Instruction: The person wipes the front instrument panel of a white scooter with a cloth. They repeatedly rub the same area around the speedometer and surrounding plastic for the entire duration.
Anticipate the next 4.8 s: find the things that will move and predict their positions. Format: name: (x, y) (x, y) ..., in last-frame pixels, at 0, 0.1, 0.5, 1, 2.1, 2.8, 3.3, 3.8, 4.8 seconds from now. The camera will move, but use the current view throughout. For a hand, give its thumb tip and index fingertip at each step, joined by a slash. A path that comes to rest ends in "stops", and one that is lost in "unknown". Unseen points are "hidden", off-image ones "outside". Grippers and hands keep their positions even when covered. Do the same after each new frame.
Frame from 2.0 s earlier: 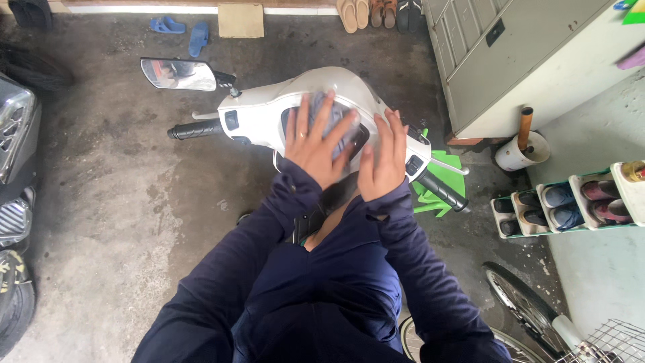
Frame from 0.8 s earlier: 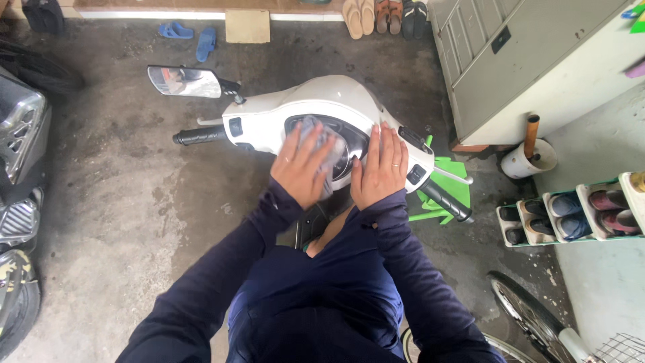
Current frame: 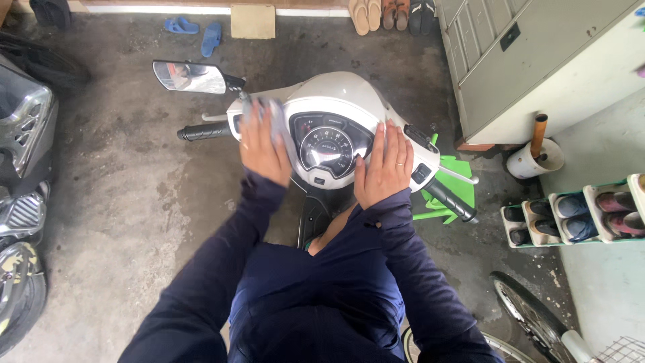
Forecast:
gray cleaning cloth: (266, 125) (276, 142) (290, 131) (325, 141) (312, 122) (312, 137) (259, 114) (277, 144) (312, 116)
left hand: (280, 136)/(270, 107) (288, 157)/(280, 130) (305, 139)/(301, 110) (347, 165)/(350, 136) (329, 133)/(333, 105) (324, 151)/(333, 126) (274, 123)/(274, 98) (291, 154)/(295, 130) (327, 123)/(331, 94)

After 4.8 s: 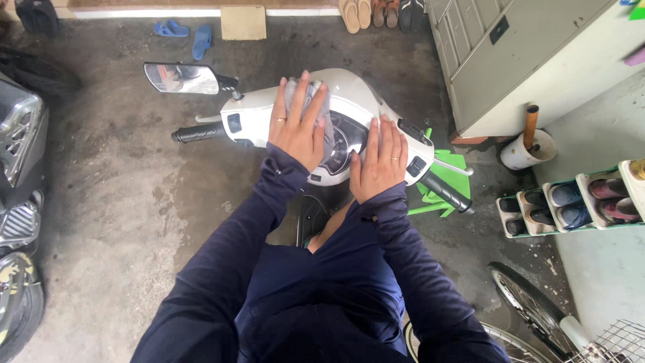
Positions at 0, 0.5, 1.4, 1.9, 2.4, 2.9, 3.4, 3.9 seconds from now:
gray cleaning cloth: (306, 111) (325, 128) (301, 134) (286, 145) (334, 129) (348, 122) (338, 159) (391, 133)
left hand: (322, 118)/(325, 88) (338, 141)/(348, 113) (311, 142)/(322, 118) (298, 156)/(301, 132) (350, 135)/(354, 102) (300, 138)/(307, 110) stops
right hand: (353, 151)/(374, 120) (353, 151)/(374, 121) (354, 152)/(374, 121) (353, 152)/(374, 120) (354, 172)/(358, 136) (326, 136)/(329, 105) (322, 177)/(319, 150) (377, 147)/(398, 121)

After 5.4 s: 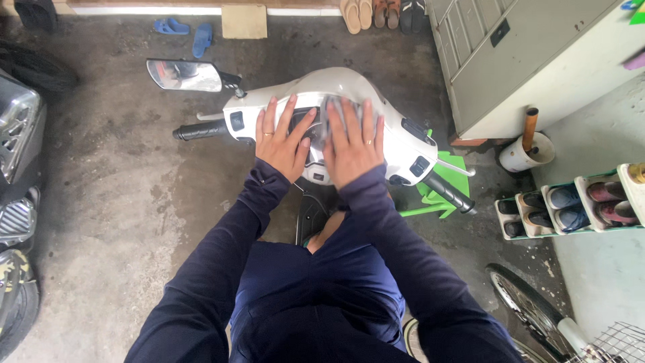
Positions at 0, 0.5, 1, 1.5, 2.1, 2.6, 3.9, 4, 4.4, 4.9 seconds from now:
gray cleaning cloth: (348, 123) (344, 145) (357, 116) (341, 142) (338, 143) (350, 134) (351, 134) (346, 133) (353, 117) (339, 143)
right hand: (326, 137)/(326, 104) (320, 159)/(322, 131) (333, 135)/(339, 99) (322, 158)/(321, 128) (320, 162)/(318, 131) (325, 152)/(331, 120) (325, 151)/(328, 119) (323, 151)/(324, 119) (334, 130)/(337, 97) (319, 160)/(317, 131)

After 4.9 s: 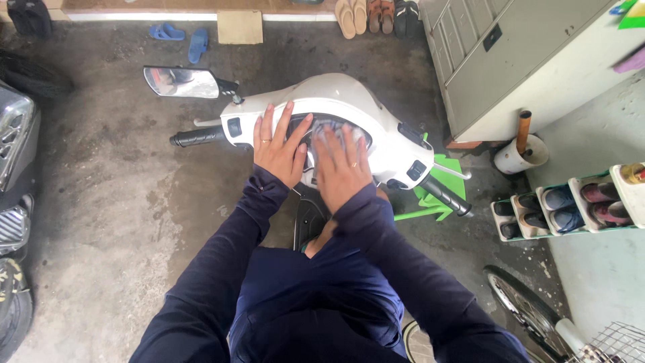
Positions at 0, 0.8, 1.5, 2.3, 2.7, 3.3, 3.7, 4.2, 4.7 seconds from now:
gray cleaning cloth: (337, 148) (366, 131) (376, 152) (328, 147) (326, 121) (323, 141) (317, 135) (318, 123) (301, 124)
right hand: (317, 165)/(315, 136) (347, 147)/(359, 116) (358, 162)/(369, 135) (310, 155)/(307, 126) (368, 148)/(381, 120) (359, 152)/(376, 121) stops

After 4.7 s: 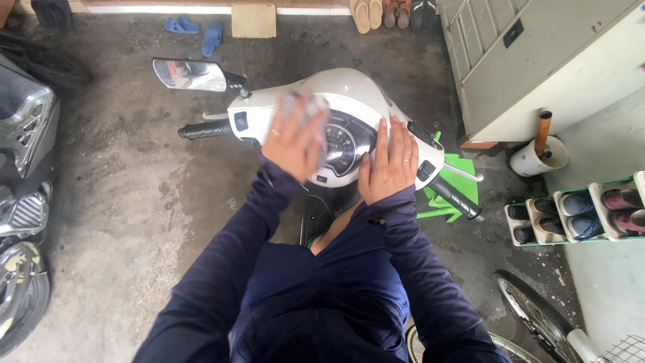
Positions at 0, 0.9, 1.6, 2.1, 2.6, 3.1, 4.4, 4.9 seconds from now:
gray cleaning cloth: (304, 121) (263, 123) (306, 125) (327, 112) (337, 143) (322, 119) (290, 142) (320, 119)
left hand: (321, 133)/(328, 107) (275, 136)/(275, 108) (322, 136)/(326, 109) (341, 123)/(351, 94) (348, 161)/(363, 136) (334, 136)/(342, 105) (302, 156)/(301, 129) (334, 129)/(339, 96)

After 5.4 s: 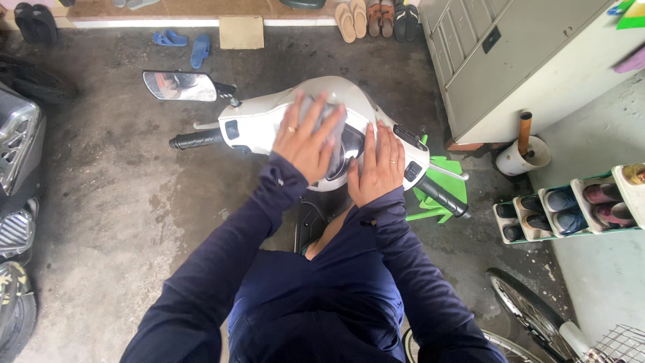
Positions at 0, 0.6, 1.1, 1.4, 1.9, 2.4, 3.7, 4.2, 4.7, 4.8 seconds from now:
gray cleaning cloth: (321, 125) (310, 126) (298, 151) (276, 150) (288, 127) (336, 133) (371, 163) (364, 140) (329, 147) (337, 130)
left hand: (335, 137)/(343, 107) (323, 134)/(329, 104) (315, 166)/(320, 140) (289, 164)/(291, 138) (301, 139)/(298, 107) (305, 140)/(312, 99) (302, 148)/(303, 118) stops
right hand: (353, 160)/(369, 125) (353, 161)/(369, 127) (352, 158)/(368, 126) (352, 158)/(368, 125) (353, 160)/(368, 128) (309, 152)/(321, 118) (362, 167)/(369, 145) (352, 143)/(361, 120) (312, 162)/(309, 139) (320, 144)/(320, 119)

